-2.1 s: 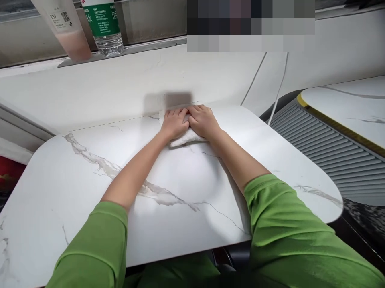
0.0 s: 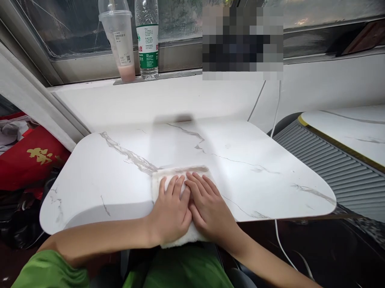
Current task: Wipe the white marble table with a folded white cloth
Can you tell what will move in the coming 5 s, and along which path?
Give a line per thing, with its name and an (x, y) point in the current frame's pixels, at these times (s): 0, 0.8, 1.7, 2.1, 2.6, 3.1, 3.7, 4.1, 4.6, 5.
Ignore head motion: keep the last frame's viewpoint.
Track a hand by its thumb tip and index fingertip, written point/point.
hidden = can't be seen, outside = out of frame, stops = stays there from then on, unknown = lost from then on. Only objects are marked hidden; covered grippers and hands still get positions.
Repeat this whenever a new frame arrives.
folded white cloth: (183, 203) (170, 152) (167, 135) (168, 134) (167, 145) (160, 192) (151, 209) (143, 173) (141, 148) (141, 140)
left hand: (188, 206)/(192, 187) (170, 147)/(176, 142) (166, 128)/(171, 125) (166, 127)/(171, 123) (166, 142)/(170, 136) (161, 193)/(165, 177) (152, 208)/(156, 187) (141, 171)/(147, 160) (139, 146)/(143, 140) (138, 138)/(143, 131)
right hand: (191, 200)/(181, 182) (174, 146)/(169, 143) (170, 127)/(166, 126) (170, 126)/(166, 124) (171, 141)/(166, 134) (162, 190)/(160, 173) (153, 203)/(146, 185) (146, 168)/(140, 160) (143, 144)/(138, 141) (143, 136)/(138, 133)

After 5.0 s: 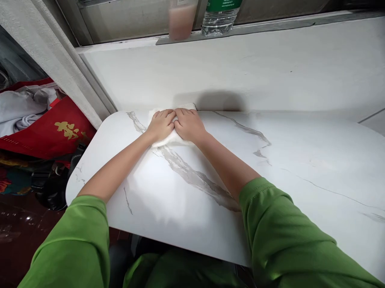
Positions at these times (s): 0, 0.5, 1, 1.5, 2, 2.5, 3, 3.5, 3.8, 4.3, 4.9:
folded white cloth: (174, 126) (174, 123) (173, 127) (165, 172) (141, 227) (133, 183) (139, 137) (142, 122) (141, 121) (142, 122) (138, 156)
left hand: (171, 123)/(178, 114) (172, 116)/(180, 109) (171, 123)/(178, 116) (165, 170)/(172, 158) (137, 227)/(152, 204) (131, 182)/(140, 167) (138, 134)/(143, 126) (140, 117)/(146, 111) (141, 115)/(147, 109) (140, 117)/(147, 111) (137, 155)/(145, 145)
right hand: (178, 121)/(172, 117) (178, 115)/(174, 112) (177, 122)/(172, 114) (170, 168)/(167, 152) (142, 226)/(140, 196) (137, 179)/(134, 160) (142, 132)/(137, 124) (144, 115)/(140, 111) (145, 113)/(141, 109) (145, 115)/(141, 109) (140, 154)/(140, 140)

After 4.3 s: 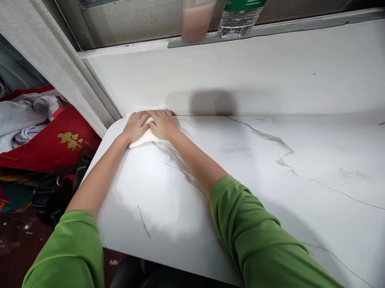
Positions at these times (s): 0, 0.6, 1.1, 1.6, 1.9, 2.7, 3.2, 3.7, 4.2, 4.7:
folded white cloth: (150, 129) (150, 168) (122, 241) (107, 200) (113, 165) (124, 134) (129, 127) (130, 128) (151, 174) (174, 207)
left hand: (149, 123)/(155, 116) (150, 167)/(157, 155) (119, 238)/(131, 215) (105, 199)/(115, 178) (111, 164)/(119, 150) (124, 130)/(130, 123) (128, 121)/(135, 114) (129, 124)/(134, 117) (151, 173)/(159, 159) (176, 201)/(189, 184)
right hand: (153, 121)/(148, 115) (153, 165)/(151, 149) (121, 243)/(121, 207) (104, 200)/(106, 175) (110, 164)/(111, 148) (127, 128)/(124, 122) (132, 119)/(128, 115) (132, 122)/(129, 115) (154, 174)/(152, 155) (179, 205)/(172, 179)

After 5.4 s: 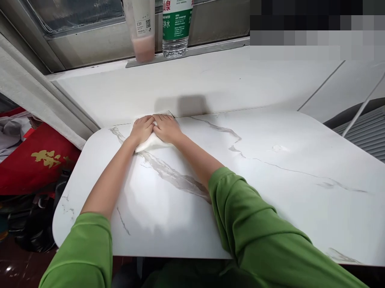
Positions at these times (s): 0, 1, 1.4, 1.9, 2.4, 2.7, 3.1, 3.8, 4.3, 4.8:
folded white cloth: (153, 133) (188, 224) (202, 230) (194, 140) (191, 128) (194, 136) (216, 183) (254, 226) (222, 153) (214, 128)
left hand: (151, 124)/(157, 119) (189, 212)/(196, 191) (207, 218)/(212, 196) (194, 130)/(199, 129) (190, 117)/(194, 116) (194, 128)/(197, 125) (220, 175)/(220, 161) (262, 227)/(259, 198) (224, 147)/(226, 137) (212, 118)/(215, 113)
right hand: (156, 126)/(151, 120) (193, 219)/(179, 189) (207, 224)/(192, 191) (198, 135)/(190, 125) (194, 120)/(187, 113) (199, 131)/(191, 121) (226, 179)/(211, 158) (264, 227)/(252, 194) (231, 149)/(218, 134) (218, 119)/(211, 111)

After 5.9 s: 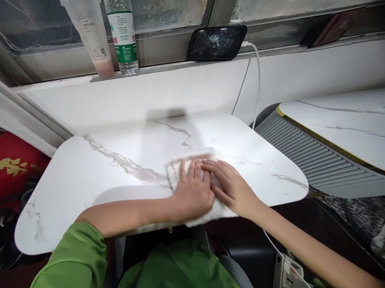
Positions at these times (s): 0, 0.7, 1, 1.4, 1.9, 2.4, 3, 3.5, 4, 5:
folded white cloth: (203, 186) (218, 184) (200, 157) (189, 133) (187, 125) (186, 131) (235, 187) (256, 188) (247, 167) (225, 137)
left hand: (212, 187)/(207, 168) (224, 186)/(224, 169) (208, 154)/(209, 143) (193, 127)/(195, 122) (188, 118)/(191, 114) (189, 126)/(190, 120) (247, 191)/(238, 169) (273, 190)/(260, 169) (261, 168)/(254, 151) (229, 134)/(228, 127)
right hand: (210, 183)/(199, 165) (226, 177)/(210, 162) (210, 150)/(198, 144) (195, 126)/(186, 122) (191, 116)/(184, 115) (191, 125)/(183, 121) (243, 182)/(229, 166) (266, 182)/(251, 165) (257, 160)/(242, 151) (229, 131)/(219, 126)

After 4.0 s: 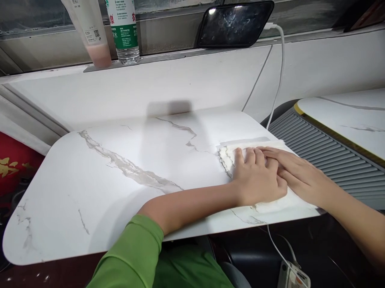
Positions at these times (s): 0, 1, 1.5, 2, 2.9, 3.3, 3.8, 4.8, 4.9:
folded white cloth: (260, 174) (234, 137) (221, 126) (216, 121) (217, 134) (239, 170) (283, 198) (279, 163) (276, 160)
left hand: (278, 175)/(269, 156) (240, 134)/(238, 126) (223, 122)/(225, 116) (218, 115)/(220, 110) (222, 129)/(223, 121) (252, 169)/(247, 151) (307, 202)/(290, 173) (299, 160)/(286, 144) (297, 157)/(283, 141)
right hand: (273, 166)/(255, 154) (240, 131)/(229, 124) (226, 119)/(216, 114) (219, 112)/(212, 108) (224, 126)/(219, 119) (252, 163)/(240, 151) (297, 191)/(281, 169) (294, 152)/(278, 143) (291, 150)/(275, 140)

